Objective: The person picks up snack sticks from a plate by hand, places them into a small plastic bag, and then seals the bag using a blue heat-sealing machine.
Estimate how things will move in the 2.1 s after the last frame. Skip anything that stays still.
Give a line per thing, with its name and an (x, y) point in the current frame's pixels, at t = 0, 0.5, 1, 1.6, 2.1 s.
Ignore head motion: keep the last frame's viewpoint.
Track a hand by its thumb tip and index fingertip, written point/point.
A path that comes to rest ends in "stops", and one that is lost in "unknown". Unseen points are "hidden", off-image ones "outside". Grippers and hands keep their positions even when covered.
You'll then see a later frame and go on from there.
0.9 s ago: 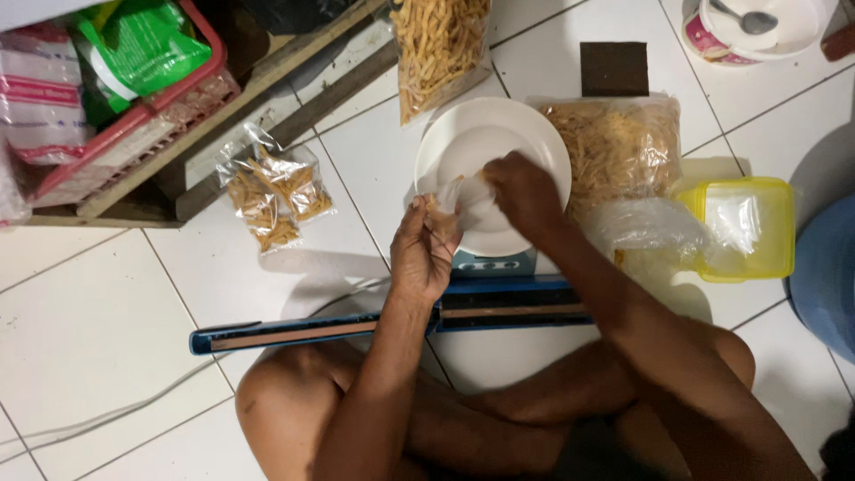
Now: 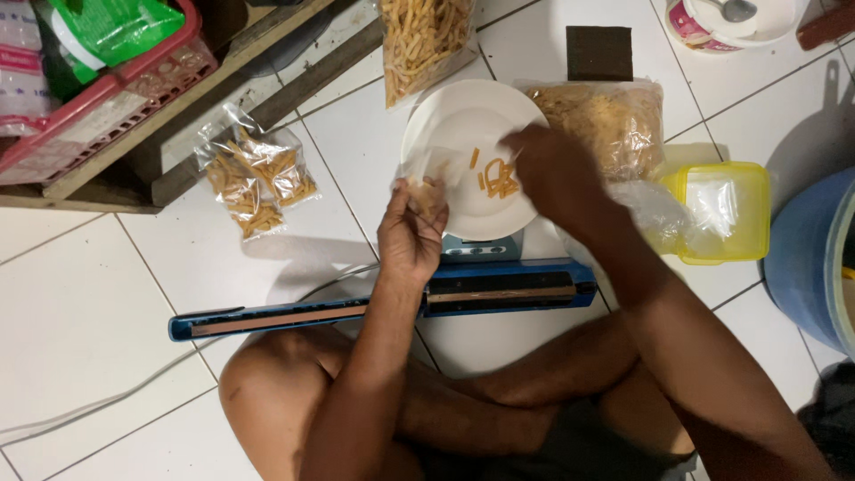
small clear plastic bag with snack sticks: (430, 187) (429, 189) (433, 192) (444, 193) (448, 196)
bunch of yellow snack sticks: (498, 178) (477, 169) (493, 162) (493, 170) (487, 175)
left hand: (401, 180)/(413, 179) (396, 181)/(406, 181) (400, 180)/(411, 181) (412, 184)/(424, 183) (419, 185)/(433, 183)
right hand: (528, 158)/(508, 146) (491, 177)/(476, 159) (498, 172)/(498, 157) (508, 187)/(504, 167) (500, 184)/(501, 180)

